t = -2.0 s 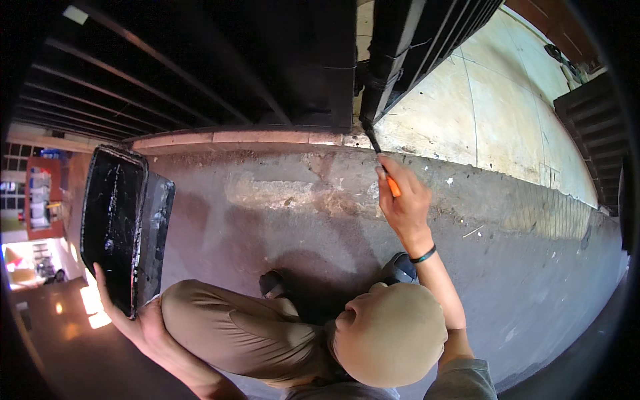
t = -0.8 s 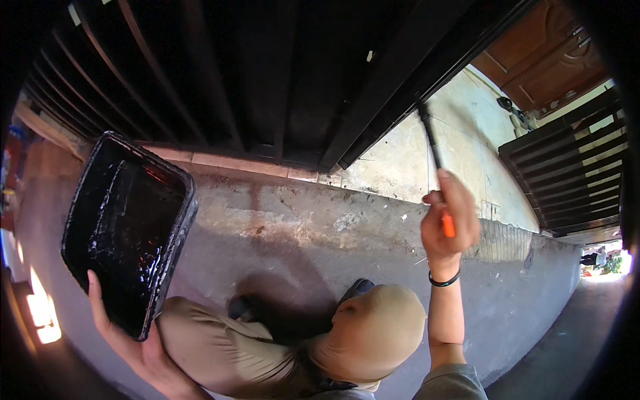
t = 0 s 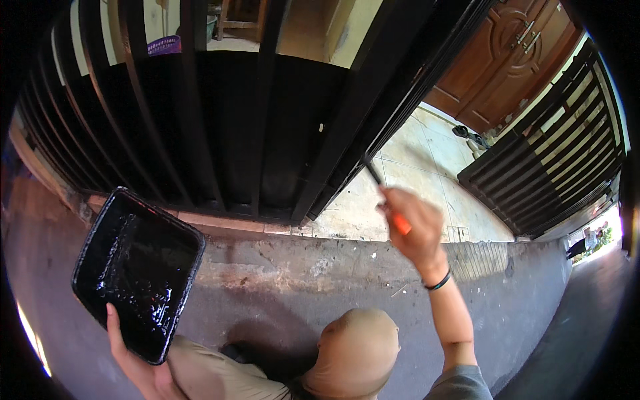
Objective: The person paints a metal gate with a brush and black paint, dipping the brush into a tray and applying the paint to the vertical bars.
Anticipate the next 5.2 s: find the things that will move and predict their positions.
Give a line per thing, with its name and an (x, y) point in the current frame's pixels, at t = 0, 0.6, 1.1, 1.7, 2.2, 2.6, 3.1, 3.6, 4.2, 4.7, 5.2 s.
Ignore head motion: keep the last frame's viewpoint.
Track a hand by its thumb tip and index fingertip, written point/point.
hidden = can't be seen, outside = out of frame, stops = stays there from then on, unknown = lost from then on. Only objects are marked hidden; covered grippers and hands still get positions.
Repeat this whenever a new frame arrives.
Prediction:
black plastic paint tray: (138, 272) (139, 272) (138, 272) (137, 273) (133, 274) (132, 274) (130, 272) (124, 269) (131, 263) (138, 279) hidden
orange-tipped paintbrush: (383, 192) (407, 177) (374, 204) (346, 199) (399, 171) (415, 177) (424, 195) (436, 181) (534, 70) (574, 134) hidden
left hand: (106, 306)/(116, 288) (110, 310)/(117, 290) (108, 306)/(118, 288) (107, 308)/(115, 288) (103, 309)/(115, 293) (115, 314)/(109, 296) (110, 318)/(105, 296) (106, 308)/(108, 283) (111, 304)/(116, 278) (94, 357)/(109, 322) unknown
right hand: (379, 207)/(384, 192) (404, 187)/(405, 169) (369, 216)/(372, 197) (348, 213)/(347, 197) (391, 202)/(402, 183) (404, 193)/(417, 177) (415, 204)/(429, 190) (428, 201)/(448, 186) (514, 110)/(540, 92) (592, 148)/(576, 146) unknown

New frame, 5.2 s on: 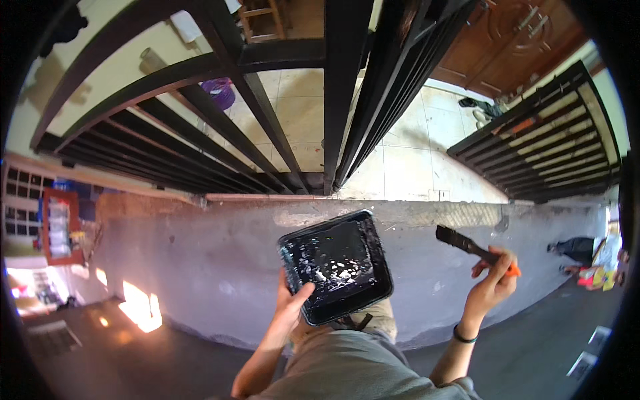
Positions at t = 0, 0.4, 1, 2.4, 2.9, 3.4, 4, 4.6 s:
black plastic paint tray: (335, 266) (469, 266) (514, 207) (527, 134) (530, 130) (521, 136) (473, 220) (401, 305)
orange-tipped paintbrush: (477, 250) (534, 284) (564, 236) (570, 143) (571, 137) (563, 144) (548, 218) (464, 311)
left hand: (313, 284)/(298, 261) (459, 289)/(429, 247) (511, 215)/(481, 195) (532, 142)/(505, 146) (536, 136)/(509, 141) (527, 151)/(503, 152) (476, 249)/(457, 242) (400, 348)/(385, 330)
right hand: (510, 254)/(493, 249) (557, 288)/(545, 285) (581, 242)/(573, 238) (578, 141)/(572, 136) (578, 135)/(572, 133) (569, 145)/(565, 142) (550, 225)/(550, 214) (481, 318)/(473, 312)

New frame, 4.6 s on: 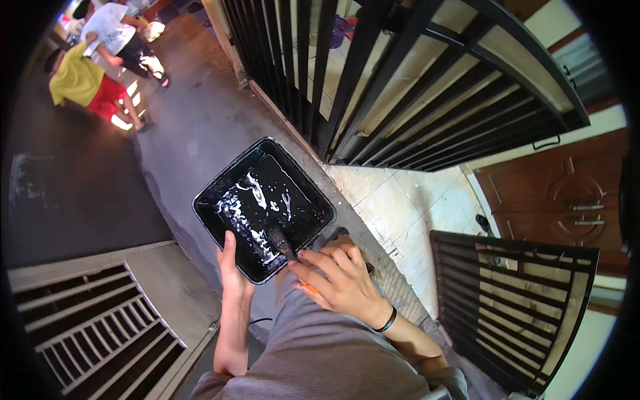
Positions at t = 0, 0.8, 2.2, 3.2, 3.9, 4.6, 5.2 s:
black plastic paint tray: (264, 210) (236, 250) (249, 260) (394, 326) (476, 354) (529, 307) (532, 260)
orange-tipped paintbrush: (292, 258) (279, 284) (279, 318) (388, 366) (460, 383) (520, 339) (535, 289)
black barred gate leaf with loop handle: (455, 105) (446, 96) (473, 157) (477, 223) (403, 278) stops
black barred gate leaf with latch: (512, 305) (512, 305) (512, 305) (512, 305) (535, 310) (550, 283) (516, 303)
left hand: (227, 231)/(236, 217) (210, 295)/(217, 270) (209, 298)/(220, 269) (373, 336)/(368, 316) (470, 356)/(465, 343) (522, 314)/(514, 297) (527, 272)/(516, 261)
right hand: (299, 290)/(296, 266) (549, 45)/(543, 34) (570, 120)/(575, 124) (581, 218)/(588, 212) (595, 282)/(605, 275) (587, 288)/(595, 283) (602, 275)/(606, 270)

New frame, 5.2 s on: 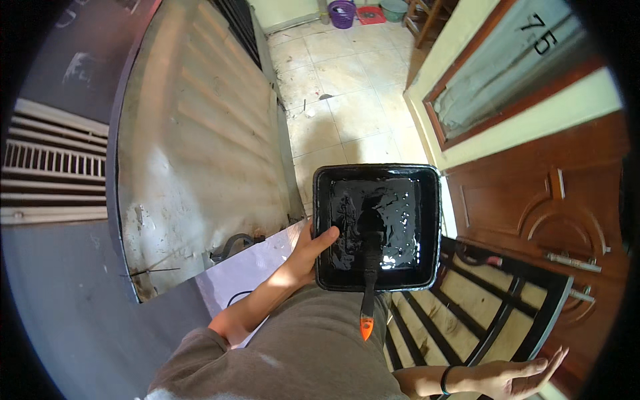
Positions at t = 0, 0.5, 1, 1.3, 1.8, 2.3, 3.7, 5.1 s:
black plastic paint tray: (376, 227) (329, 142) (300, 101) (311, 123) (391, 258) (396, 262) (426, 267) (414, 264)
orange-tipped paintbrush: (369, 288) (355, 189) (351, 121) (371, 100) (408, 222) (407, 231) (443, 235) (428, 239)
black barred gate leaf with loop handle: (200, 155) (200, 155) (200, 155) (200, 155) (200, 155) (200, 155) (241, 158) (258, 121)
left hand: (338, 229)/(343, 214) (298, 157)/(295, 145) (288, 124)/(277, 134) (331, 146)/(315, 173) (422, 271)/(421, 271) (429, 276)/(422, 275) (451, 286)/(444, 287) (445, 279)/(439, 279)
right hand: (551, 359)/(568, 353) (534, 71)/(524, 54) outside (254, 36)/(250, 36) (298, 200)/(292, 197) (284, 213)/(286, 212) (303, 218)/(306, 211) (308, 210)/(308, 206)

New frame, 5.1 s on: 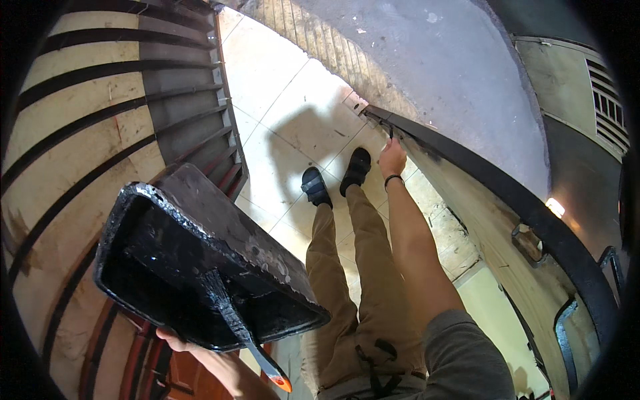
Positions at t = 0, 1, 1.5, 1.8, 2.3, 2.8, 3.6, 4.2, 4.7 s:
black plastic paint tray: (208, 262) hidden hidden hidden hidden (620, 178) (580, 254) (525, 229) (494, 206)
orange-tipped paintbrush: (245, 336) (76, 193) hidden hidden hidden hidden (595, 238) (539, 217) (509, 199)
black barred gate leaf with loop handle: (505, 245) (471, 268) (428, 228) stops
right hand: (389, 139)/(390, 143) (377, 77)/(372, 78) (470, 60)/(463, 64) (499, 100)/(491, 103) (424, 42)/(410, 54) (569, 184)/(560, 193) (545, 83)/(544, 68) (509, 242)/(495, 237) (519, 186)/(511, 199)

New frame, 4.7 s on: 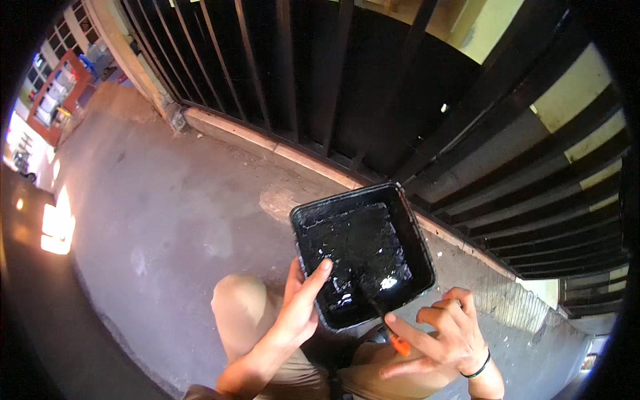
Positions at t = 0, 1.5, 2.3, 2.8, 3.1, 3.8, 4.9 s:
black plastic paint tray: (362, 255) (377, 233) (386, 225) (383, 231) (382, 228) (352, 233) (292, 215)
orange-tipped paintbrush: (384, 314) (460, 262) (466, 245) (425, 228) (443, 236) (539, 182) (512, 185)
left hand: (327, 263)/(322, 252) (337, 257)/(334, 235) (363, 257)/(346, 231) (362, 260)/(342, 232) (351, 251)/(343, 229) (288, 246)/(306, 229) (231, 231)/(257, 209)
right hand: (385, 374)/(392, 326) (459, 264)/(460, 257) (451, 242)/(456, 230) (412, 235)/(419, 220) (438, 239)/(443, 226) (534, 194)/(544, 183) (506, 193)/(514, 184)

